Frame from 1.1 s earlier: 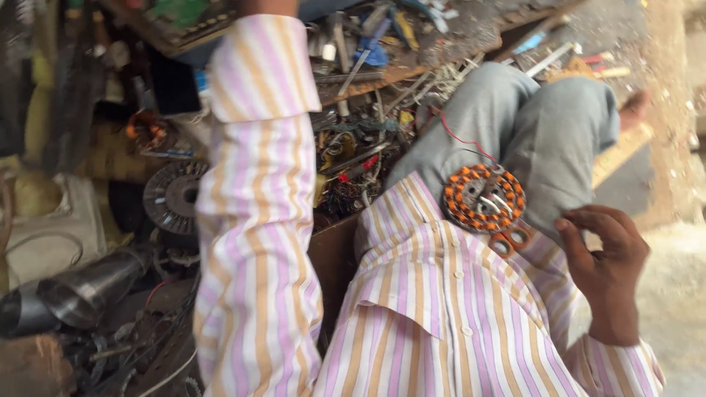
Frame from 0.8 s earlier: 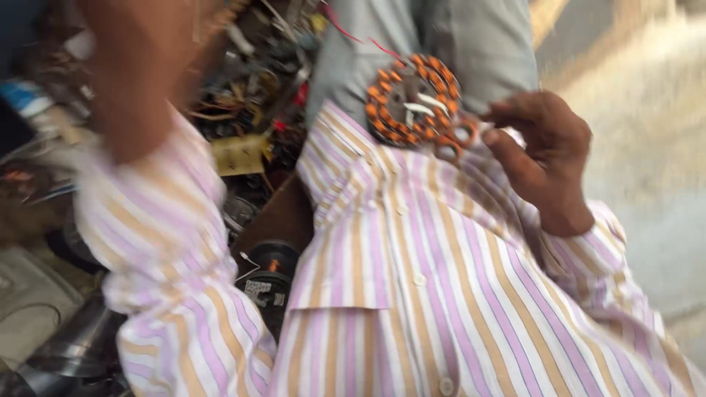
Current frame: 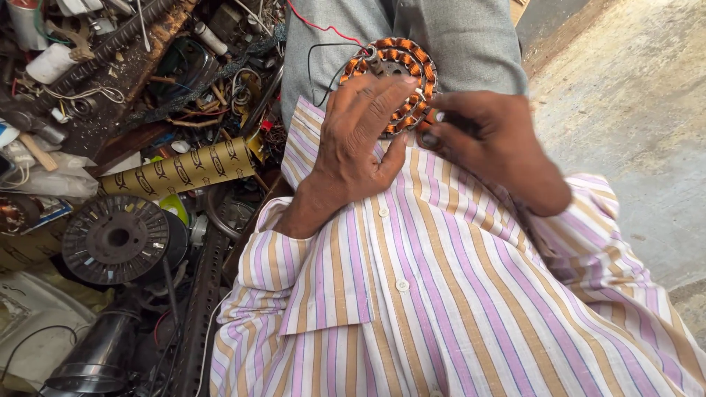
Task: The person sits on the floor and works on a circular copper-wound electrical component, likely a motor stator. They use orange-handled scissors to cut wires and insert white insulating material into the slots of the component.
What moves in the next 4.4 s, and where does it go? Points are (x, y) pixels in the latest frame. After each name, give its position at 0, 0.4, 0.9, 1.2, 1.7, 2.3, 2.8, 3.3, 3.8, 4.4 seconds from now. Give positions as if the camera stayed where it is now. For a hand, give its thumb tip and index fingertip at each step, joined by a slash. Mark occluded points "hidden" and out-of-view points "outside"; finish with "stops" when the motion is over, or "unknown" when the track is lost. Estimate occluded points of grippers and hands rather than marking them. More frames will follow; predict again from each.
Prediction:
left hand: (398, 136)/(404, 87) (391, 125)/(393, 115) (429, 122)/(429, 111) (426, 120)/(423, 120) (430, 121)/(423, 124) (429, 122)/(421, 123) (428, 121)/(422, 125) (430, 121)/(423, 123) (434, 118)/(428, 116) (430, 119)/(424, 116)
right hand: (436, 128)/(432, 110) (419, 127)/(420, 109) (442, 120)/(443, 113) (466, 95)/(466, 89) (458, 96)/(455, 90) (454, 102)/(452, 94) (456, 99)/(453, 92) (454, 100)/(454, 91) (450, 104)/(450, 96) (456, 94)/(457, 84)

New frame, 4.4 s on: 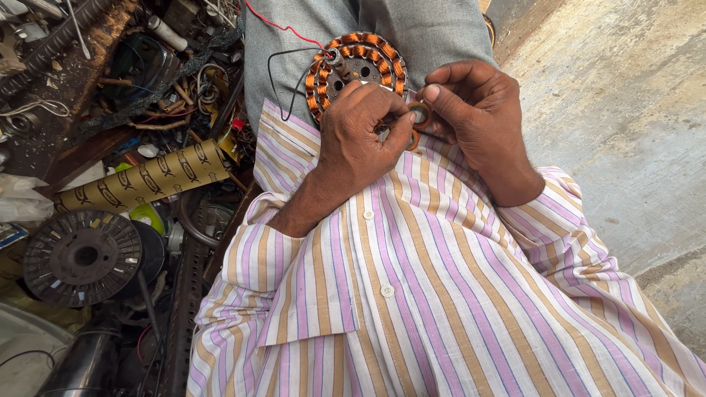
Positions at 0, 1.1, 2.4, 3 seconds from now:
left hand: (406, 117)/(399, 115) (407, 118)/(400, 118) (384, 121)/(383, 108) (393, 118)/(383, 111)
right hand: (431, 90)/(432, 80) (429, 93)/(430, 83) (402, 118)/(416, 120) (382, 118)/(396, 110)

